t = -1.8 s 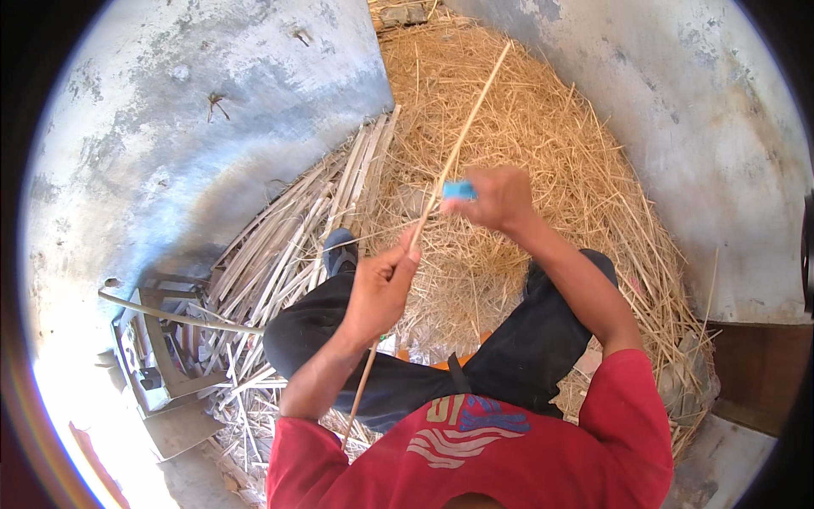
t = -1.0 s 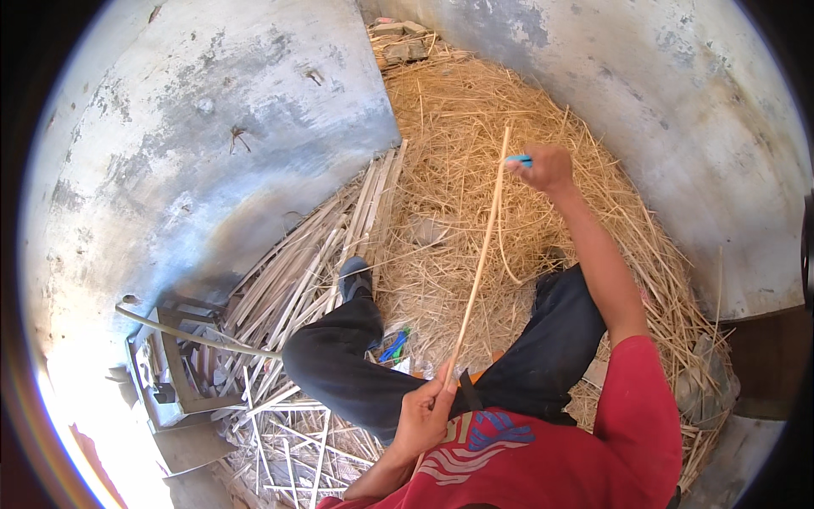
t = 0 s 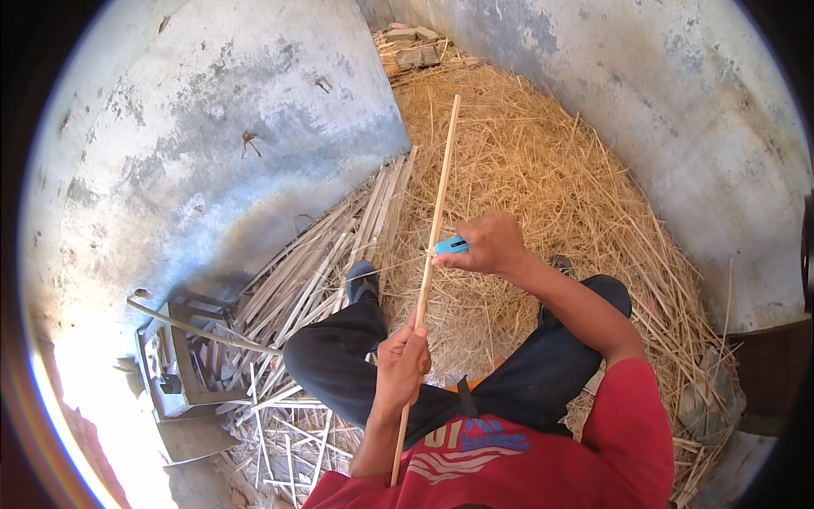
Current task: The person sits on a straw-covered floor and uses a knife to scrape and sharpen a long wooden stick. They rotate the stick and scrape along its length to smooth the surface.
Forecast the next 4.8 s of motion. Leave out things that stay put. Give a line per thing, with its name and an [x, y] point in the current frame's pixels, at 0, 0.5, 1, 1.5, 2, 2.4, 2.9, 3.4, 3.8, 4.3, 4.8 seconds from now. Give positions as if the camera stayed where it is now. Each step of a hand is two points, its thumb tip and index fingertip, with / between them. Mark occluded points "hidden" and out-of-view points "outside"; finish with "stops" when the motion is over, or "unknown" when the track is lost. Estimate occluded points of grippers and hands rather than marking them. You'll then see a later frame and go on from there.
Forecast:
long wooden stick: [426, 280] [451, 293] [445, 288] [493, 264] [433, 249] [433, 260] [445, 260] [462, 259] [427, 241] [445, 243] [468, 268]
blue utility knife: [452, 246] [488, 189] [552, 172] [540, 153] [450, 287] [450, 289] [467, 238] [489, 172] [516, 159] [460, 246] [512, 154]
left hand: [421, 329]/[423, 307] [438, 353]/[442, 332] [431, 338]/[444, 325] [462, 356]/[476, 347] [417, 325]/[442, 322] [417, 336]/[437, 343] [432, 350]/[446, 364] [447, 350]/[460, 364] [413, 335]/[427, 353] [418, 336]/[426, 365] [430, 380]/[436, 404]
right hand: [435, 274]/[473, 253] [469, 204]/[504, 199] [542, 157]/[552, 184] [520, 139]/[520, 156] [440, 300]/[470, 275] [440, 302]/[472, 272] [454, 264]/[491, 231] [481, 173]/[511, 172] [503, 158]/[521, 171] [448, 267]/[479, 233] [507, 154]/[529, 161]

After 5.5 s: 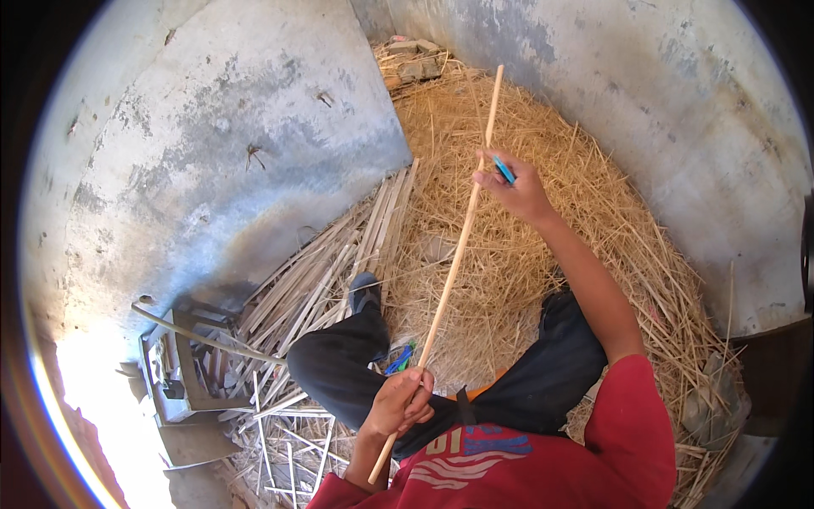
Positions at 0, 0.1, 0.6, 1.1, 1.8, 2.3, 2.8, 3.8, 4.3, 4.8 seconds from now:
long wooden stick: [453, 274] [460, 277] [429, 288] [411, 256] [421, 267] [417, 256] [440, 265] [451, 247] [469, 271] [446, 311]
blue utility knife: [505, 172] [510, 160] [579, 153] [445, 297] [443, 294] [441, 280] [466, 203] [481, 203] [515, 168] [607, 171]
left hand: [412, 368]/[428, 389] [416, 373]/[431, 395] [399, 380]/[415, 398] [405, 336]/[422, 316] [427, 344]/[433, 318] [426, 338]/[428, 313] [441, 361]/[444, 335] [434, 357]/[442, 332] [435, 395]/[443, 373] [399, 433]/[407, 415]
right hand: [484, 165]/[487, 173] [488, 159]/[488, 174] [556, 146]/[563, 158] [435, 317]/[468, 287] [429, 323]/[464, 295] [428, 301]/[466, 269] [449, 219]/[484, 208] [469, 216]/[497, 207] [501, 176]/[529, 173] [595, 158]/[606, 178]

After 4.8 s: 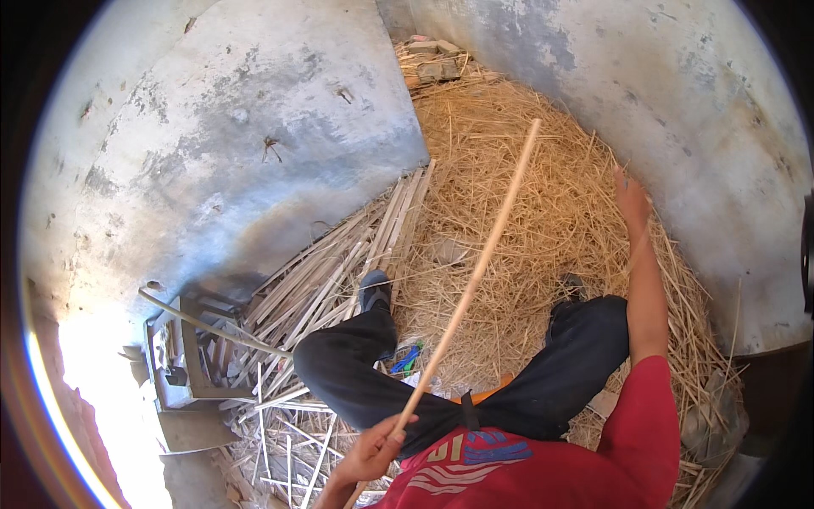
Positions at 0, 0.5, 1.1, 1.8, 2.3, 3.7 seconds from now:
long wooden stick: [459, 312] [425, 237] [444, 249] [454, 252] [480, 278] [456, 275]
blue utility knife: [626, 182] [483, 253] [459, 295] [477, 250] [549, 177] [481, 236]
left hand: [404, 431]/[412, 413] [422, 322]/[429, 298] [442, 329]/[450, 306] [448, 341]/[454, 318] [453, 377]/[459, 353] [442, 358]/[436, 329]
right hand: [615, 168]/[624, 189] [471, 265]/[499, 252] [449, 300]/[484, 277] [461, 268]/[499, 248] [531, 177]/[548, 195] [458, 270]/[493, 257]

